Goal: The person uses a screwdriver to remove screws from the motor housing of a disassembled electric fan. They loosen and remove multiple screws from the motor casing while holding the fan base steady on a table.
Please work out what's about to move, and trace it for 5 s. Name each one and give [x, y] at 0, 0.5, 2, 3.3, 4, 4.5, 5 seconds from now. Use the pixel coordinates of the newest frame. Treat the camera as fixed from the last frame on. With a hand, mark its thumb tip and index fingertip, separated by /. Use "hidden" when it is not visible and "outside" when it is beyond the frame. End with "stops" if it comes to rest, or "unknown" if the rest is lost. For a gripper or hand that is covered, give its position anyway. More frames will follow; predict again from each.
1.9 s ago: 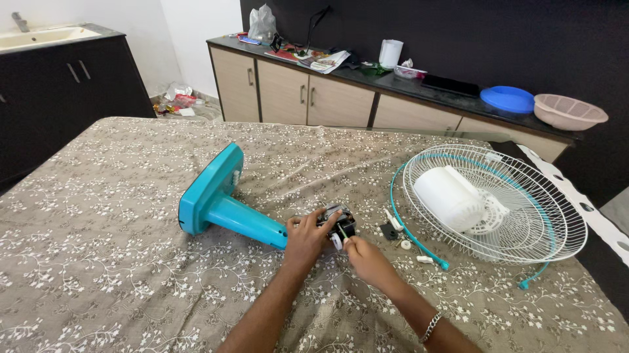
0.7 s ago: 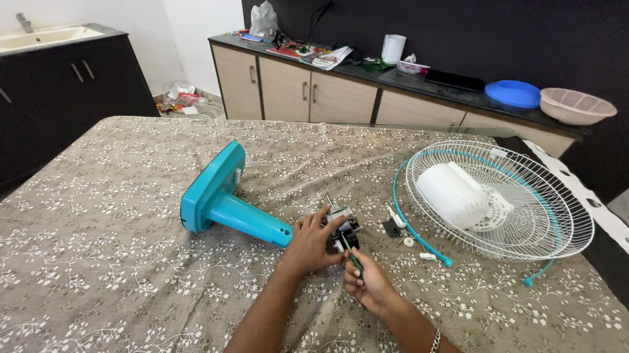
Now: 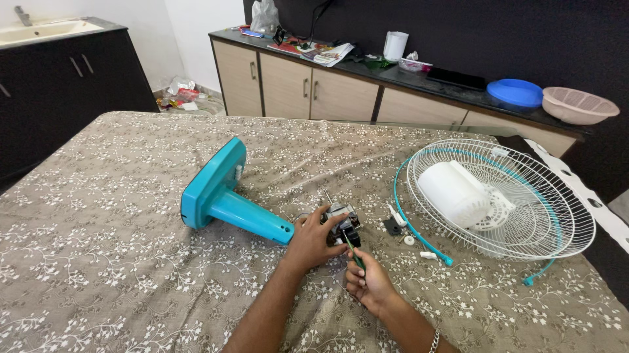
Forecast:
green-handled screwdriver: [355, 256] [355, 255] [354, 237] [356, 251] stops
left hand: [345, 251]/[344, 213] [345, 251]/[344, 214] [351, 255]/[342, 211] [347, 256]/[343, 210] [337, 249]/[341, 211] [338, 246]/[341, 215] [335, 240]/[344, 225]
right hand: [359, 250]/[351, 258] [358, 249]/[353, 256] [357, 248]/[358, 243] [353, 269]/[349, 268] [357, 256]/[365, 247] stops

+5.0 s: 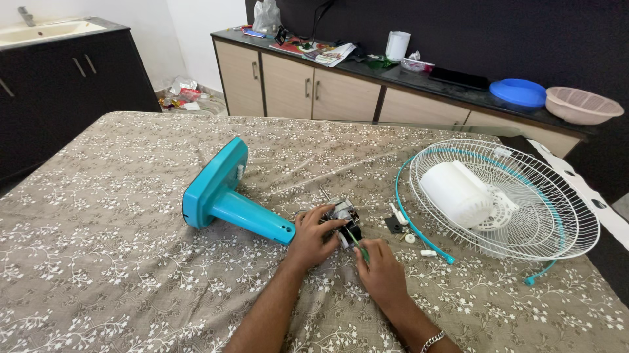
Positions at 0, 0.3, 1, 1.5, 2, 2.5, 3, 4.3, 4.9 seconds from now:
green-handled screwdriver: [360, 248] [359, 247] [358, 245] [359, 247] [356, 246] [361, 240] [359, 238] [368, 229] [372, 229]
right hand: [358, 253]/[364, 246] [355, 252]/[366, 242] [362, 249]/[365, 248] [357, 253]/[365, 243] [360, 250]/[358, 247] [365, 243]/[363, 239] [363, 241]/[355, 243] [363, 230]/[363, 231] [369, 229]/[365, 224]

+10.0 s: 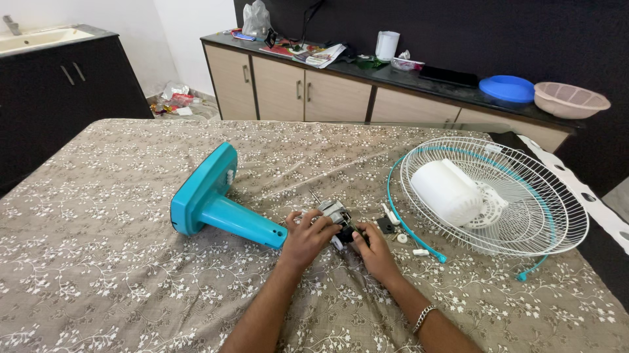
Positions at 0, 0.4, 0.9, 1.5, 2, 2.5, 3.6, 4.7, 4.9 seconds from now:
green-handled screwdriver: [363, 234] [362, 234] [363, 234] [364, 233] [364, 234] [380, 246] [394, 221] hidden hidden
left hand: [331, 234]/[338, 229] [328, 236]/[341, 225] [327, 234]/[339, 225] [337, 230]/[335, 226] [338, 231]/[335, 226] [351, 236]/[347, 231] unknown
right hand: [355, 233]/[355, 229] [356, 233]/[355, 229] [355, 232]/[357, 227] [357, 232]/[357, 226] [356, 232]/[355, 227] [375, 227]/[360, 224] [390, 223]/[397, 225] [344, 235]/[357, 209] [338, 235]/[354, 211]

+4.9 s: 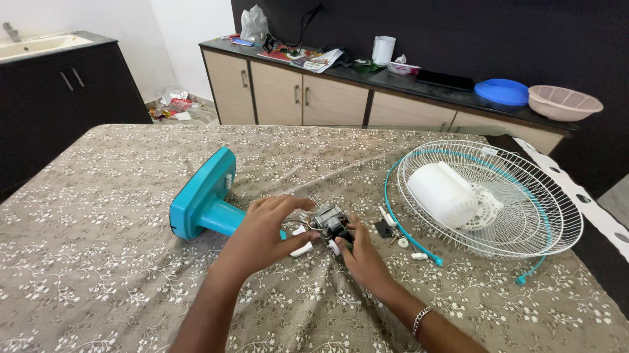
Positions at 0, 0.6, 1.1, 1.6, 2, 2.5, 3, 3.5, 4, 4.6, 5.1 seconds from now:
green-handled screwdriver: hidden [357, 226] [361, 219] [374, 216] [365, 249] [358, 254] [357, 253] [357, 253] [358, 252] [351, 231] [356, 247]
fan motor with white bracket: [333, 224] [331, 220] [337, 227] [339, 222] [339, 216] [338, 214] [338, 216] [338, 216] [339, 217] [335, 212] [334, 211]
left hand: [316, 238]/[310, 205] [276, 256]/[282, 216] [340, 250]/[336, 210] [346, 240]/[351, 207] [341, 239]/[350, 208] [343, 235]/[349, 205] [342, 235]/[350, 205] [343, 236]/[350, 207] [343, 240]/[349, 206] [342, 233]/[341, 198] [340, 232]/[341, 198]
right hand: [338, 237]/[353, 213] [349, 228]/[350, 219] [348, 218]/[343, 213] [366, 204]/[364, 212] [365, 230]/[354, 239] [354, 239]/[338, 242] [353, 239]/[340, 243] [355, 238]/[341, 242] [355, 237]/[345, 243] [350, 230]/[345, 239] [355, 231]/[342, 239]

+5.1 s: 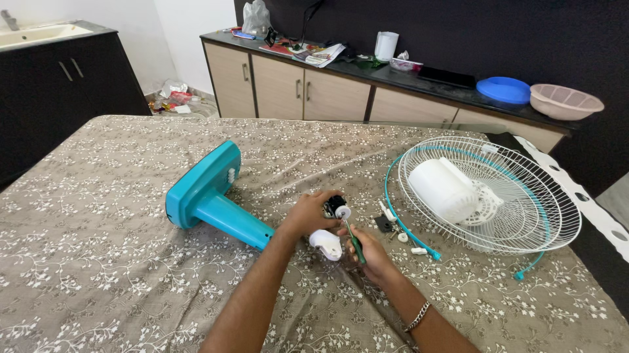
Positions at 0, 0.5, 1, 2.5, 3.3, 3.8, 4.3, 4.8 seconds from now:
green-handled screwdriver: [355, 243] [352, 245] [355, 249] [352, 232] [353, 247] [354, 246] [354, 244] [349, 230]

